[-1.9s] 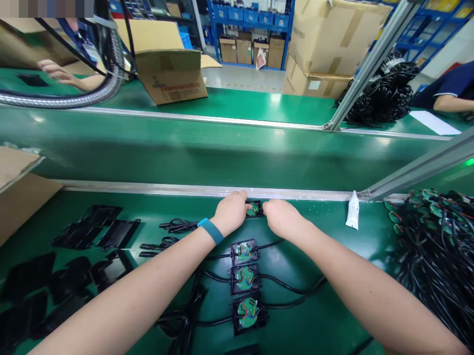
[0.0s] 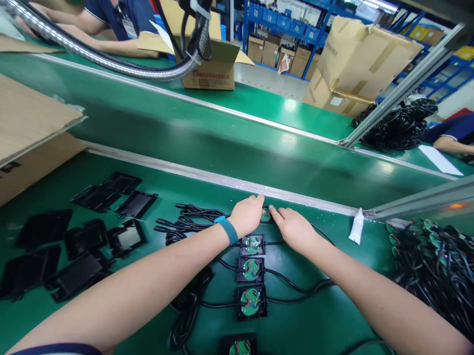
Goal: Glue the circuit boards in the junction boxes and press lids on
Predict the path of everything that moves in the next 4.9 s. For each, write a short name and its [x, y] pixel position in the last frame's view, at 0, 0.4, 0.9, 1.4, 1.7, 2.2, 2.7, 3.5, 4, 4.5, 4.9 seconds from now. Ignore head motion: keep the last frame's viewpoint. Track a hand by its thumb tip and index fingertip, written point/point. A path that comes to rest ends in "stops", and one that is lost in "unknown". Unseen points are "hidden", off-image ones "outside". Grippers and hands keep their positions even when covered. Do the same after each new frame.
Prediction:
black junction box with circuit board and cables: [265, 215] [269, 214] [270, 219] [274, 218] [273, 217] [272, 217] [267, 220] [270, 228] [261, 252] [256, 268] [249, 276]
black junction box with circuit board and cables: [252, 245] [252, 245] [252, 245] [252, 245] [252, 245] [252, 245] [252, 245] [252, 245] [254, 243] [254, 256] [250, 265]
left hand: [263, 209]/[261, 205] [263, 211]/[261, 207] [255, 210]/[247, 216] [255, 211]/[253, 215] [255, 213]/[251, 219] [250, 213]/[248, 220] [247, 219]/[248, 220] [248, 225]/[259, 214] [219, 241]/[214, 236] [217, 243]/[221, 245] [218, 259]/[220, 255]
right hand: [281, 220]/[271, 208] [276, 222]/[267, 215] [271, 223]/[263, 215] [271, 223]/[259, 208] [269, 222]/[258, 210] [269, 223]/[258, 213] [267, 223]/[259, 216] [271, 228]/[264, 216] [266, 254]/[255, 228] [264, 268]/[252, 233] [263, 276]/[250, 241]

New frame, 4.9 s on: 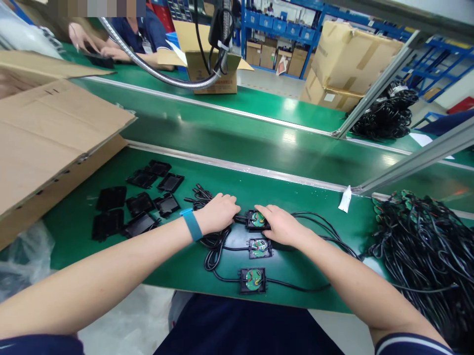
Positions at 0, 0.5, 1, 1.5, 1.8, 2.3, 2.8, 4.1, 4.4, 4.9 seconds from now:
black junction box with circuit board and cables: [256, 218] [255, 221] [237, 227] [204, 158] [225, 127] [244, 147] [213, 136] stops
black junction box with circuit board and cables: [256, 223] [257, 223] [247, 219] [218, 154] [233, 127] [244, 148] [216, 140] stops
black junction box with circuit board and cables: [256, 228] [259, 226] [252, 213] [225, 152] [238, 126] [245, 151] [216, 142] stops
black junction box with circuit board and cables: [259, 248] [259, 248] [259, 248] [259, 248] [259, 248] [259, 248] [259, 248] [259, 241] [264, 209] [216, 148]
black junction box with circuit board and cables: [253, 280] [253, 280] [253, 280] [253, 280] [253, 280] [253, 280] [253, 280] [261, 237] [267, 205] [216, 144]
left hand: [232, 218]/[234, 216] [254, 234]/[265, 202] [241, 218]/[266, 199] [215, 158]/[228, 144] [230, 131]/[238, 124] [249, 151]/[252, 133] [253, 240]/[264, 228] [215, 212]/[236, 205] [220, 204]/[232, 202] [178, 139]/[185, 135]
right hand: [267, 230]/[256, 205] [287, 234]/[284, 198] [309, 224]/[303, 217] [352, 210]/[346, 214] [359, 141]/[361, 146] [280, 200]/[279, 190] [281, 294]/[276, 274] [266, 256]/[269, 234] [273, 214]/[271, 195] [274, 134]/[273, 138]

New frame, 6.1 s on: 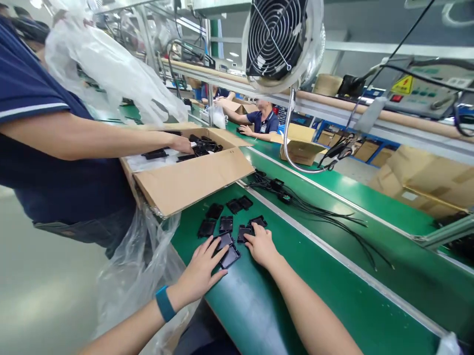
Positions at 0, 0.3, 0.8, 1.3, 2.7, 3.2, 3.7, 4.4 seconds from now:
black plastic box shell: [224, 242] [243, 244] [317, 266] [336, 271] stops
black plastic box shell: [230, 256] [250, 257] [323, 285] [331, 288] stops
black plastic box shell: hidden hidden hidden [329, 323] [325, 302] stops
black plastic box shell: [258, 224] [299, 261] [335, 316] [328, 343] [326, 329] stops
black plastic box shell: [245, 234] [284, 269] [325, 315] outside [321, 354] stops
left hand: [225, 269]/[230, 247] [244, 266]/[248, 254] [315, 289]/[320, 284] [282, 258]/[280, 244] [320, 269]/[332, 259] unknown
right hand: [246, 242]/[244, 236] [287, 279]/[282, 274] [337, 351]/[322, 323] [322, 336]/[322, 327] outside outside unknown

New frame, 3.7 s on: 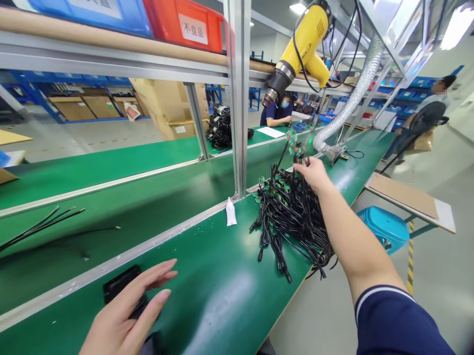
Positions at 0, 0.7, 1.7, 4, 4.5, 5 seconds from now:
round green circuit board with cables: [298, 148] [218, 71] [205, 232] outside outside [82, 340]
round green circuit board with cables: hidden [235, 101] [215, 242] outside outside outside
round green circuit board with cables: hidden [246, 121] [221, 254] outside outside outside
round green circuit board with cables: hidden [260, 136] [227, 268] outside outside outside
round green circuit board with cables: hidden [271, 151] [235, 280] outside outside outside
left hand: [164, 294]/[171, 266] [231, 253]/[147, 140] [206, 261]/[199, 267] outside outside outside
right hand: [292, 165]/[303, 167] [246, 178]/[294, 170] [243, 268]/[241, 258] [263, 246]/[262, 235] outside/[115, 352] [78, 350]/[110, 330]

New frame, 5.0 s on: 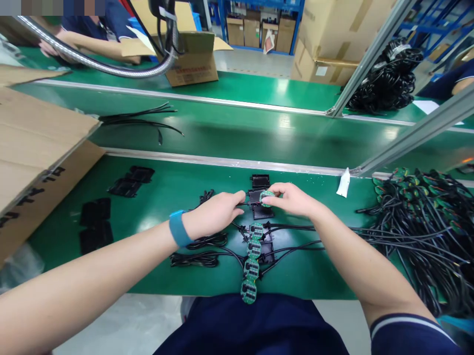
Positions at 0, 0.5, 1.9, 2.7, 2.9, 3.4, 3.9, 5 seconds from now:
round green circuit board with cables: [266, 198] [263, 195] [263, 177] stops
round green circuit board with cables: [256, 232] [256, 232] [257, 231] [258, 195] stops
round green circuit board with cables: [253, 248] [253, 248] [253, 248] [253, 248] [253, 248] [253, 250] [261, 211] [262, 204]
left hand: [242, 211]/[240, 211] [214, 218]/[213, 209] [258, 237]/[253, 233] [259, 194]/[251, 187] [261, 228]/[255, 221] [256, 258]/[249, 250] [263, 218]/[254, 211] [258, 280]/[251, 276]
right hand: [262, 201]/[268, 203] [257, 196]/[266, 202] [271, 229]/[276, 229] [339, 203]/[340, 202] [289, 233]/[288, 228] [279, 239]/[279, 238] [360, 205]/[355, 204] [284, 256]/[287, 256]

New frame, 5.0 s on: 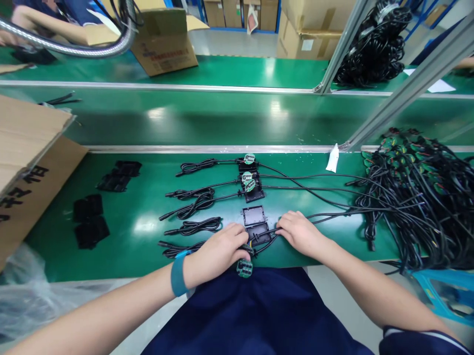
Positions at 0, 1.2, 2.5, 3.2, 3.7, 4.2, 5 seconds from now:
round green circuit board with cables: [248, 247] [247, 234] [245, 206] stops
round green circuit board with cables: [244, 267] [244, 267] [240, 270] [253, 242] [259, 233] stops
white glue tube: [333, 159] [333, 159] [333, 159] [333, 159] [334, 158] [328, 154] [245, 138]
left hand: [251, 253]/[244, 250] [200, 235]/[211, 240] [244, 281]/[245, 258] [250, 240]/[243, 243] [257, 240]/[254, 231] [231, 169]/[233, 161] [246, 165]/[246, 156]
right hand: [276, 230]/[279, 231] [252, 228]/[250, 229] [290, 240]/[292, 239] [417, 188]/[438, 191] [341, 163]/[330, 154] [328, 155]/[324, 151] [241, 144]/[244, 151]

